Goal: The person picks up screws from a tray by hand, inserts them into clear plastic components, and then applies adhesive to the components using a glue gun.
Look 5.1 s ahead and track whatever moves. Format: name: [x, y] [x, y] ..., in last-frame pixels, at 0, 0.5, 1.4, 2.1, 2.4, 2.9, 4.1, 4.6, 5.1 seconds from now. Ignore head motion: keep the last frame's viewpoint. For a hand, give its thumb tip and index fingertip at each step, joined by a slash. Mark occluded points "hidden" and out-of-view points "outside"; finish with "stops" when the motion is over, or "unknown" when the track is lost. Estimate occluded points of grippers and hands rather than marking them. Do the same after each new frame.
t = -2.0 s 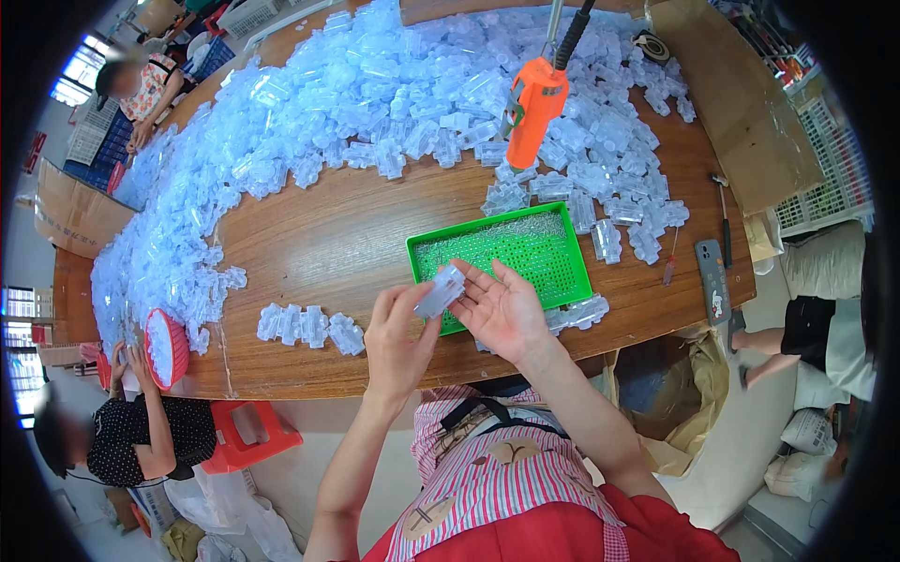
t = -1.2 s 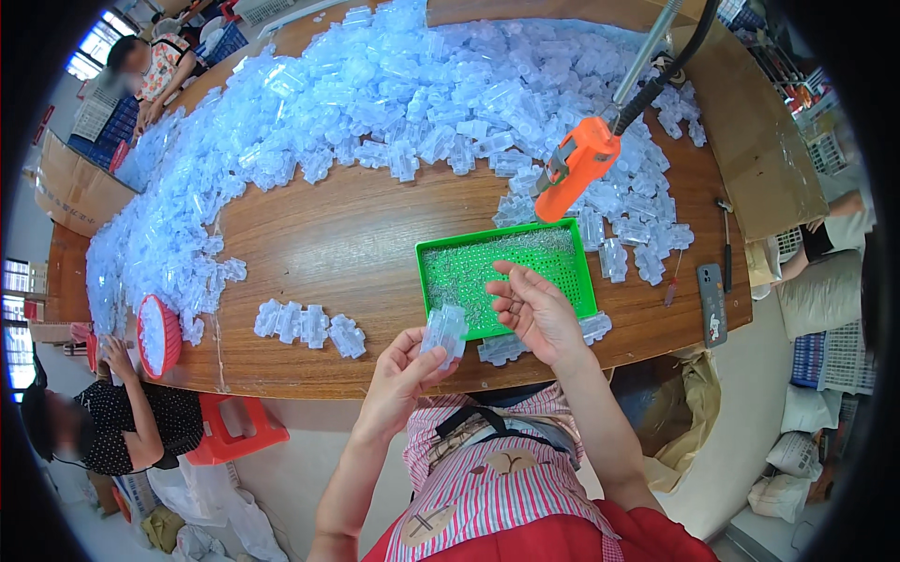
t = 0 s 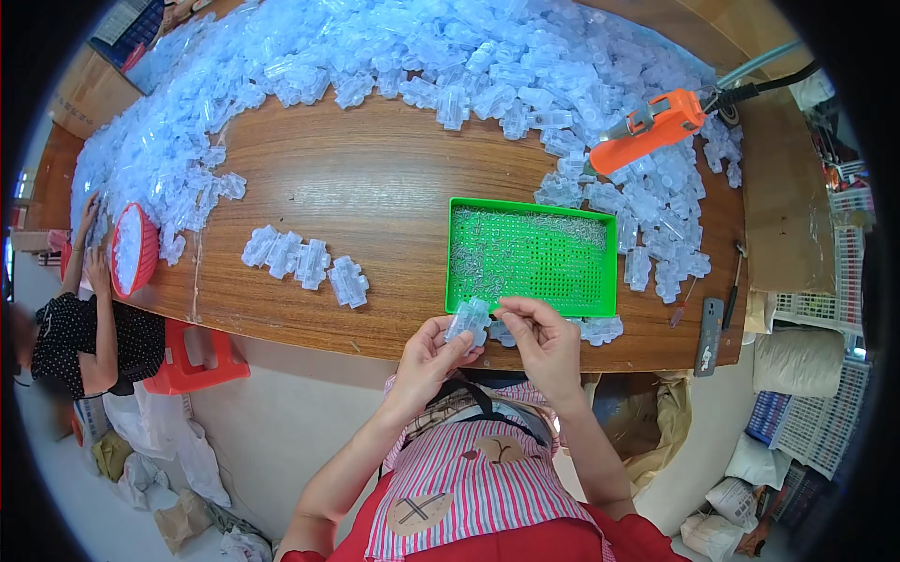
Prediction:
clear plastic component: [470, 322] [472, 323] [472, 321] [472, 278] [480, 279] [472, 269] [471, 274] [481, 289] [480, 291]
left hand: [465, 333]/[464, 321] [469, 336]/[467, 323] [468, 336]/[465, 323] [477, 307]/[489, 305] [495, 309]/[500, 305] [491, 301]/[493, 297] [479, 303]/[483, 305] [487, 320]/[469, 262] [490, 323]/[453, 246]
right hand: [507, 317]/[502, 304] [494, 318]/[492, 310] [533, 303]/[523, 272] [522, 304]/[534, 264] [510, 313]/[516, 276] [508, 307]/[510, 280] [502, 318]/[506, 304] [510, 309]/[515, 299] [511, 318]/[515, 303]

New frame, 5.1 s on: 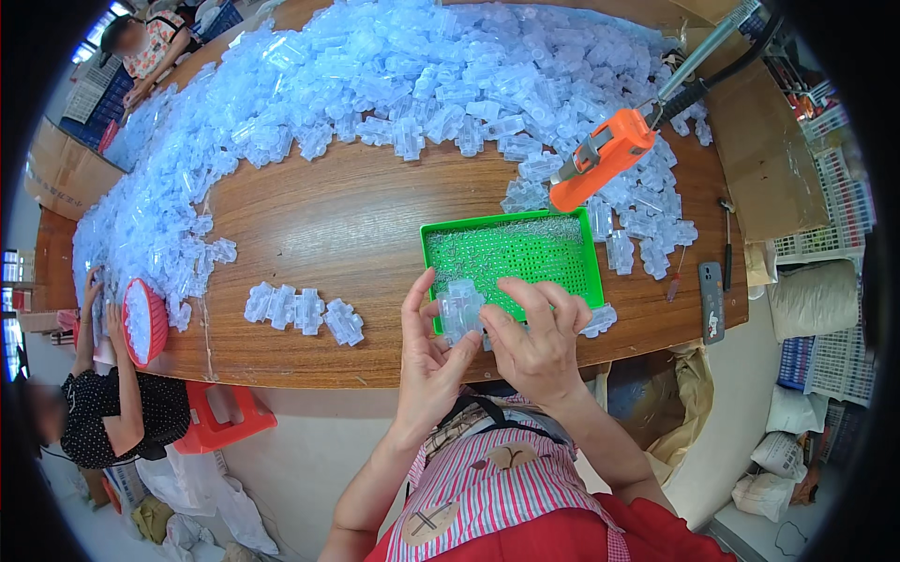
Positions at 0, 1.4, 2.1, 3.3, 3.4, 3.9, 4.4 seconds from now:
orange electric tool: [602, 160] [602, 160] [602, 160] [602, 160] [602, 160] [598, 157] [559, 251]
clear plastic component: [460, 309] [441, 341] [451, 343] [458, 345] [459, 344] [457, 389] [466, 397]
left hand: [475, 337]/[426, 272] [436, 347]/[422, 329] [446, 347]/[439, 339] [455, 348]/[444, 344] [455, 349]/[444, 345] [453, 395]/[448, 384] [466, 403]/[460, 391]
right hand: [494, 329]/[494, 314] [482, 271]/[480, 265] [488, 269]/[489, 264] [486, 345]/[479, 334] [488, 342]/[481, 329] [586, 168]/[603, 124] [583, 252]/[546, 209]

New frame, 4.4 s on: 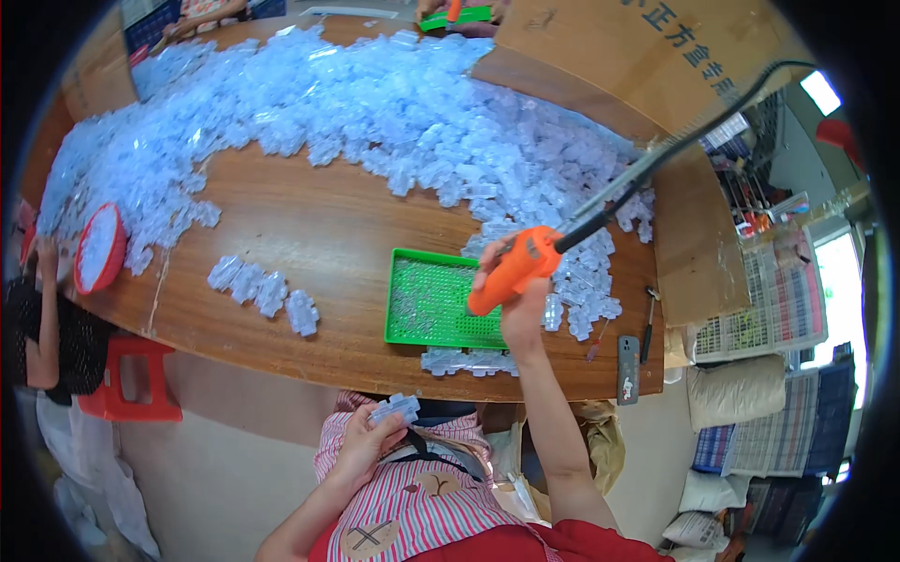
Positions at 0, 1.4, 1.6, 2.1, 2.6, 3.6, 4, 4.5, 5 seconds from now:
orange electric tool: [515, 270] [469, 388] [461, 394] [499, 375] [484, 382] [465, 395] [495, 378] [476, 381] [461, 395]
clear plastic component: [395, 410] [407, 399] [408, 398] [408, 402] [417, 397] [414, 393] [415, 404] stops
left hand: [395, 415]/[389, 405] [412, 408]/[401, 399] [412, 406]/[402, 400] [412, 407]/[401, 399] [421, 406]/[407, 399] [423, 406]/[406, 401] [418, 410]/[412, 400] [421, 408]/[420, 402] [423, 409]/[422, 404]
right hand: [532, 273]/[508, 244] [466, 415]/[429, 375] [451, 424]/[420, 378] [534, 410]/[458, 356] [506, 415]/[443, 362] [468, 434]/[424, 376] [528, 415]/[451, 356] [494, 413]/[434, 366] [456, 429]/[422, 373]

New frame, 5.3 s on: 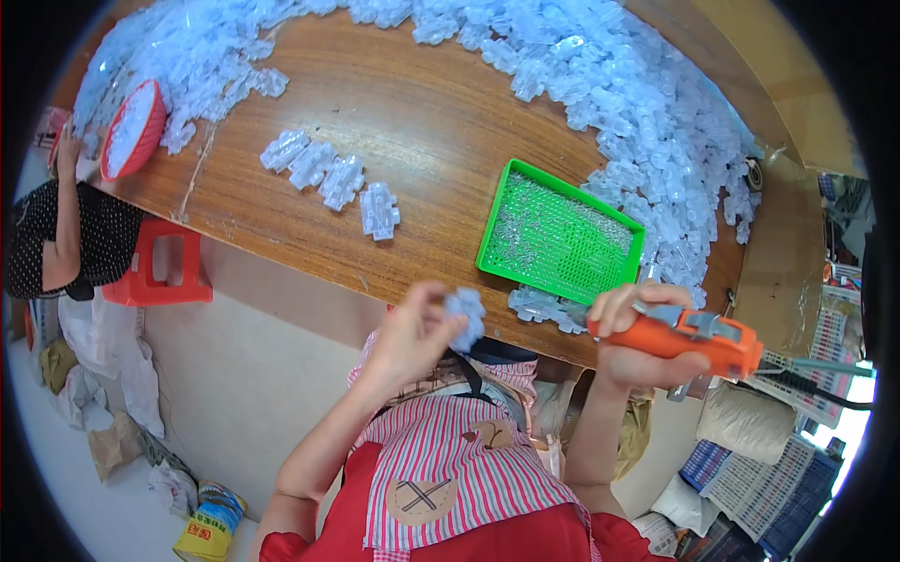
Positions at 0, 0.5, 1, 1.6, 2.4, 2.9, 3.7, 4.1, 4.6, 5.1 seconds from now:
orange electric tool: [679, 339] [680, 342] [674, 337] [667, 340] [607, 366] [592, 376] [617, 382] [594, 370] [573, 385] [608, 375]
clear plastic component: [464, 318] [448, 223] stops
clear plastic component: [530, 303] [530, 303] [530, 303] [515, 318] [486, 349] [488, 349] [490, 342] [489, 341] [486, 338] [474, 343]
clear plastic component: [378, 211] [371, 194] [337, 171] stops
left hand: [457, 317]/[443, 296] [436, 206]/[423, 190] [500, 292]/[503, 274] [513, 340]/[516, 300] [488, 348]/[485, 350] [489, 350]/[482, 355] [486, 349]/[486, 344] [487, 351]/[482, 344] [489, 353]/[483, 344] [481, 350]/[467, 336]
right hand: [705, 376]/[643, 289] [700, 370]/[653, 298] [693, 365]/[644, 295] [686, 366]/[634, 297] [618, 407]/[561, 326] [587, 410]/[541, 334] [623, 426]/[566, 341] [595, 413]/[545, 330] [547, 410]/[521, 342] [619, 420]/[563, 336]

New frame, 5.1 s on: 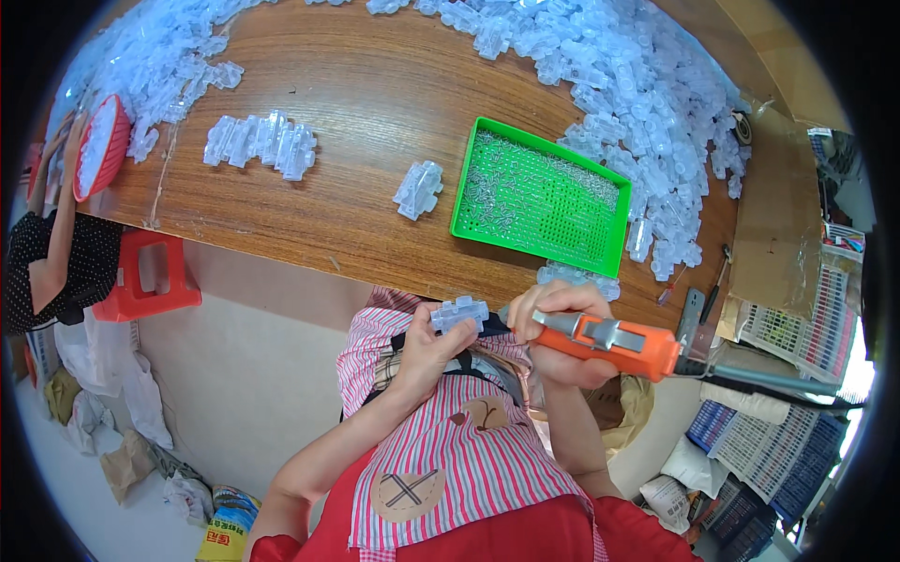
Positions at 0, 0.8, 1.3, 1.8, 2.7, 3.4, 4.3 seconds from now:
orange electric tool: [602, 340] [570, 358] [676, 321] [691, 300] [690, 306] [619, 338] [576, 350]
clear plastic component: [458, 315] [464, 315] [397, 269] [391, 170] [398, 173] stops
clear plastic component: [558, 275] [558, 275] [558, 275] [558, 275] [530, 299] [470, 331] [476, 321]
left hand: [467, 322]/[452, 308] [470, 319]/[455, 308] [406, 282]/[395, 258] [382, 165]/[370, 150] [525, 318]/[525, 283] [480, 334]/[476, 326] [476, 323]/[470, 326]
right hand: [617, 390]/[548, 300] [555, 403]/[509, 318] [699, 365]/[627, 276] [708, 326]/[658, 260] [700, 329]/[654, 262] [635, 383]/[560, 287] [565, 367]/[515, 306]

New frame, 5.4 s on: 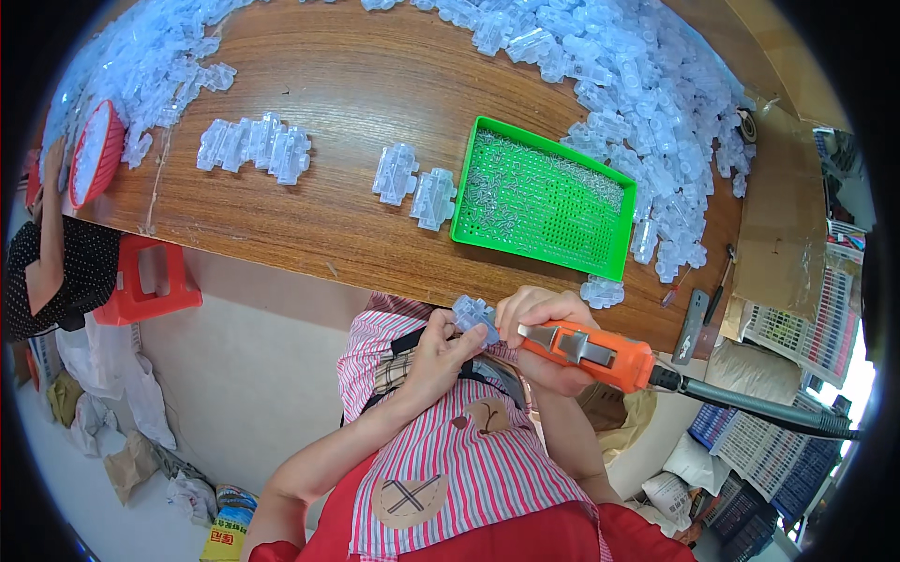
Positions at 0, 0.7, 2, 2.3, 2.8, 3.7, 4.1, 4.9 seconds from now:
orange electric tool: [586, 353] [643, 342] [568, 341] [676, 246] [689, 193] [715, 96] [715, 96] [643, 276]
clear plastic component: [474, 316] [460, 321] [464, 318] [456, 293] [405, 119] [435, 128] stops
clear plastic component: [602, 292] [602, 292] [602, 292] [602, 292] [602, 292] [568, 311] [497, 312] [473, 327]
left hand: [477, 327]/[468, 319] [465, 327]/[450, 313] [474, 324]/[454, 315] [460, 308]/[444, 271] [401, 117]/[379, 101] [526, 298]/[521, 266] [497, 311]/[503, 309] [472, 320]/[483, 324]
right hand: [590, 393]/[528, 308] [663, 402]/[590, 281] [550, 362]/[513, 301] [681, 255]/[641, 191] [652, 213]/[669, 175] [542, 332]/[596, 290] [597, 268]/[650, 213] [645, 293]/[584, 229]

